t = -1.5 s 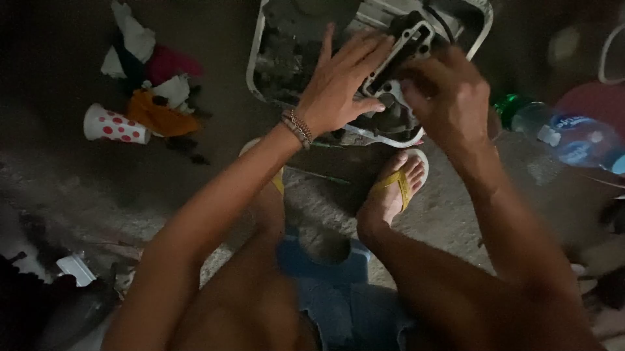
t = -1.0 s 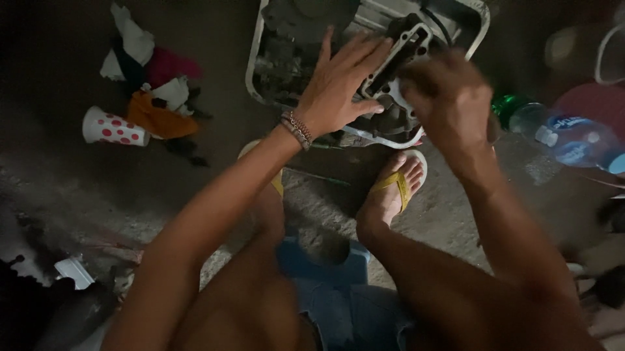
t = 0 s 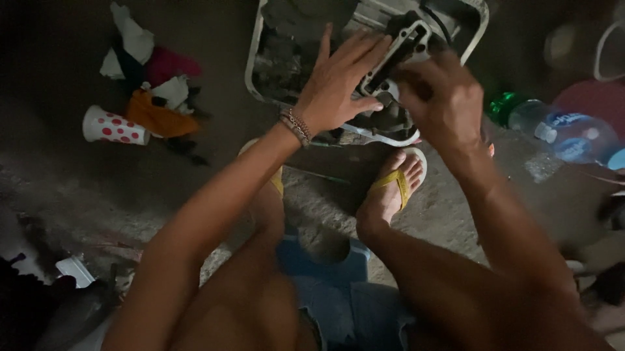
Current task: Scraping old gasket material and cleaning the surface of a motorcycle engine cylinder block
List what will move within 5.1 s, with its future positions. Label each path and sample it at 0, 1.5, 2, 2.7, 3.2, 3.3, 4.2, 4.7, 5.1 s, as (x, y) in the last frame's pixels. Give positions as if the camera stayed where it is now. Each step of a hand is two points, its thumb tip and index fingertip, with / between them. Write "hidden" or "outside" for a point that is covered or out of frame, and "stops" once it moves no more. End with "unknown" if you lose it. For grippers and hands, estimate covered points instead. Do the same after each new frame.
right hand: (402, 77)/(403, 70) (404, 72)/(404, 66) (406, 77)/(410, 58) (402, 80)/(406, 68) (406, 75)/(403, 68) (405, 78)/(403, 67) (405, 80)/(403, 67) (405, 78)/(408, 63) (402, 83)/(401, 69)

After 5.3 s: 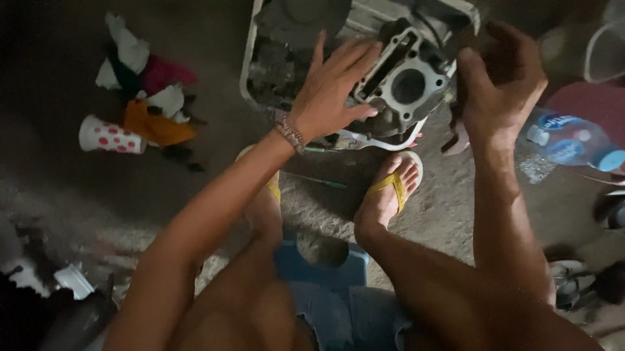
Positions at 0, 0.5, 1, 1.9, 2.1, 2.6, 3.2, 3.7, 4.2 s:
rusty knife with brown handle: (457, 109) (470, 110) (464, 133) (403, 189) (433, 186) (415, 172) (426, 81) (419, 84) (420, 87)
left hand: (378, 107)/(379, 47) (381, 111)/(383, 46) (362, 110)/(381, 47) (377, 118)/(383, 48) (376, 111)/(384, 47) (374, 104)/(375, 29) (374, 96)/(364, 25) stops
right hand: (468, 52)/(490, 25) (473, 73)/(477, 59) (468, 90)/(470, 81) (415, 155)/(395, 162) (448, 141)/(436, 152) (409, 183)/(405, 187) (432, 90)/(435, 71) (425, 96)/(425, 81) (428, 98)/(430, 81)

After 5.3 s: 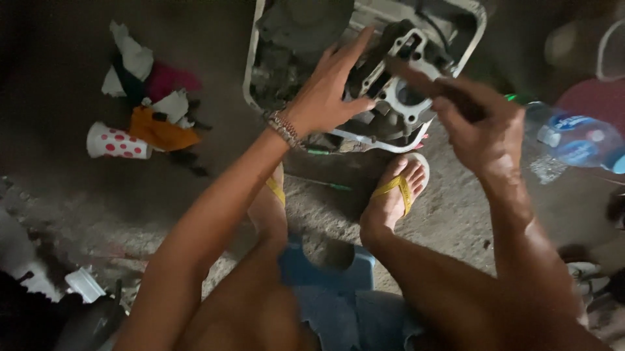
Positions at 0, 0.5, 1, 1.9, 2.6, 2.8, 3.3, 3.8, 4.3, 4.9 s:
rusty knife with brown handle: (435, 88) (516, 95) (452, 161) (460, 130) (463, 145) (459, 152) (459, 128) (458, 124) (460, 141) (460, 141)
small paintbrush with red-tipped handle: (346, 145) (346, 145) (346, 145) (346, 145) (346, 145) (346, 145) (346, 145) (345, 146) (369, 181) (400, 147)
left hand: (377, 98)/(371, 30) (377, 114)/(376, 31) (377, 113)/(380, 30) (377, 105)/(378, 30) (379, 109)/(381, 34) (369, 97)/(348, 109) (330, 160)/(335, 149) (341, 163)/(339, 145) (362, 188)/(364, 170) (375, 117)/(374, 66)
right hand: (439, 99)/(445, 80) (524, 110)/(518, 104) (444, 170)/(450, 155) (455, 145)/(464, 124) (452, 159)/(470, 140) (447, 168)/(462, 154) (426, 152)/(432, 142) (409, 157)/(421, 149) (395, 218)/(397, 171) (418, 71)/(414, 87)

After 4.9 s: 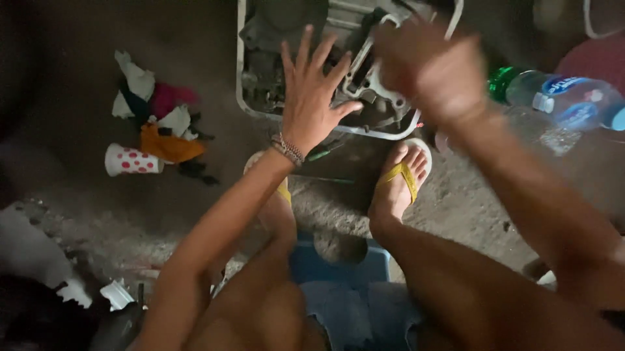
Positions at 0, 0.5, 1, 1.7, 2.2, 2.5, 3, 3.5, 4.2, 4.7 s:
bundle of multicolored rags: (156, 112) (156, 112) (153, 120) (247, 145) (252, 141) (248, 135) (246, 117) (273, 112) (243, 133) (250, 130)
small paintbrush with red-tipped handle: (385, 123) (411, 75) (341, 157) (324, 190) stops
left hand: (363, 103)/(352, 52) (337, 100)/(341, 65) (160, 104)/(98, 109) (226, 143)/(225, 103) (259, 160)/(241, 119) (243, 136)/(235, 110) (213, 106)/(215, 83) (256, 141)/(202, 66) (234, 140)/(229, 127) (242, 120)/(230, 75)
right hand: (390, 49)/(387, 65) (369, 92)/(364, 82) (354, 185)/(361, 160) (286, 136)/(275, 112) (302, 120)/(302, 113) (272, 147)/(285, 129) (273, 141)/(264, 97) (298, 90)/(292, 62) (276, 132)/(259, 103) (307, 73)/(297, 58)

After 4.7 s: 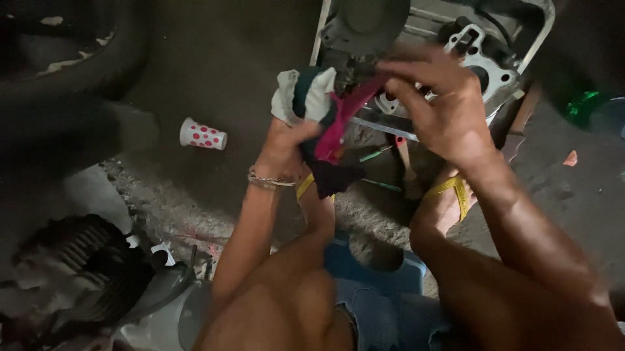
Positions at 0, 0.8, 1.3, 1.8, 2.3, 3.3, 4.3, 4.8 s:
bundle of multicolored rags: (320, 125) (328, 109) (301, 145) (301, 145) (318, 144) (289, 131) (384, 114) (289, 160)
gray piece of sandpaper: hidden hidden hidden (375, 124) (425, 141) (552, 182) stops
left hand: (317, 114)/(313, 73) (328, 121)/(318, 93) (254, 149)/(302, 135) (265, 130)/(325, 124) (326, 127)/(338, 127) (281, 104)/(251, 71) (382, 141)/(349, 165) (319, 190)/(318, 126)
right hand: (391, 76)/(384, 62) (356, 139)/(351, 132) (386, 123)/(371, 89) (360, 128)/(346, 107) (395, 97)/(387, 96) (332, 156)/(341, 149) (368, 80)/(379, 66) (331, 180)/(339, 176)

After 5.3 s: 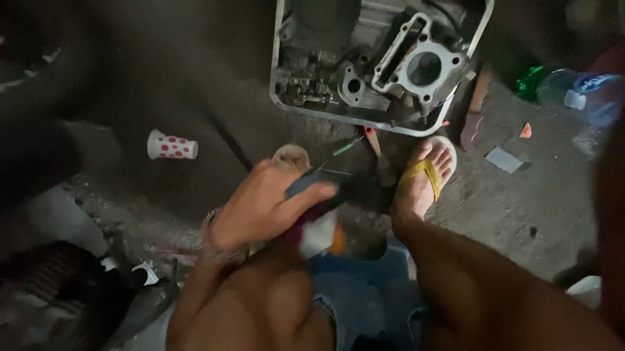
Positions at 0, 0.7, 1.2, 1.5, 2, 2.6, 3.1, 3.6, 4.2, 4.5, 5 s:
bundle of multicolored rags: (320, 210) (225, 87) stops
gray piece of sandpaper: (504, 160) (504, 160) (504, 160) (504, 160) (481, 162) (425, 145) (426, 144) (423, 144) (416, 148) (416, 142) (411, 127)
left hand: (331, 191)/(295, 210) (349, 116)/(349, 99) (375, 152)/(375, 136) (377, 163)/(382, 151) (380, 162)/(387, 151) (405, 159)/(399, 146) (404, 157)/(400, 145) (399, 158)/(396, 145) (400, 159)/(398, 144) (399, 152)/(397, 140) (400, 136)/(401, 126)
right hand: (422, 165)/(439, 158) (399, 121)/(408, 111) (389, 153)/(390, 142) (493, 167)/(508, 149) (471, 156)/(487, 143) (415, 145)/(424, 123) (417, 148)/(427, 113) (422, 151)/(429, 116) (401, 155)/(410, 131) (403, 151)/(425, 113) (401, 142)/(420, 119)

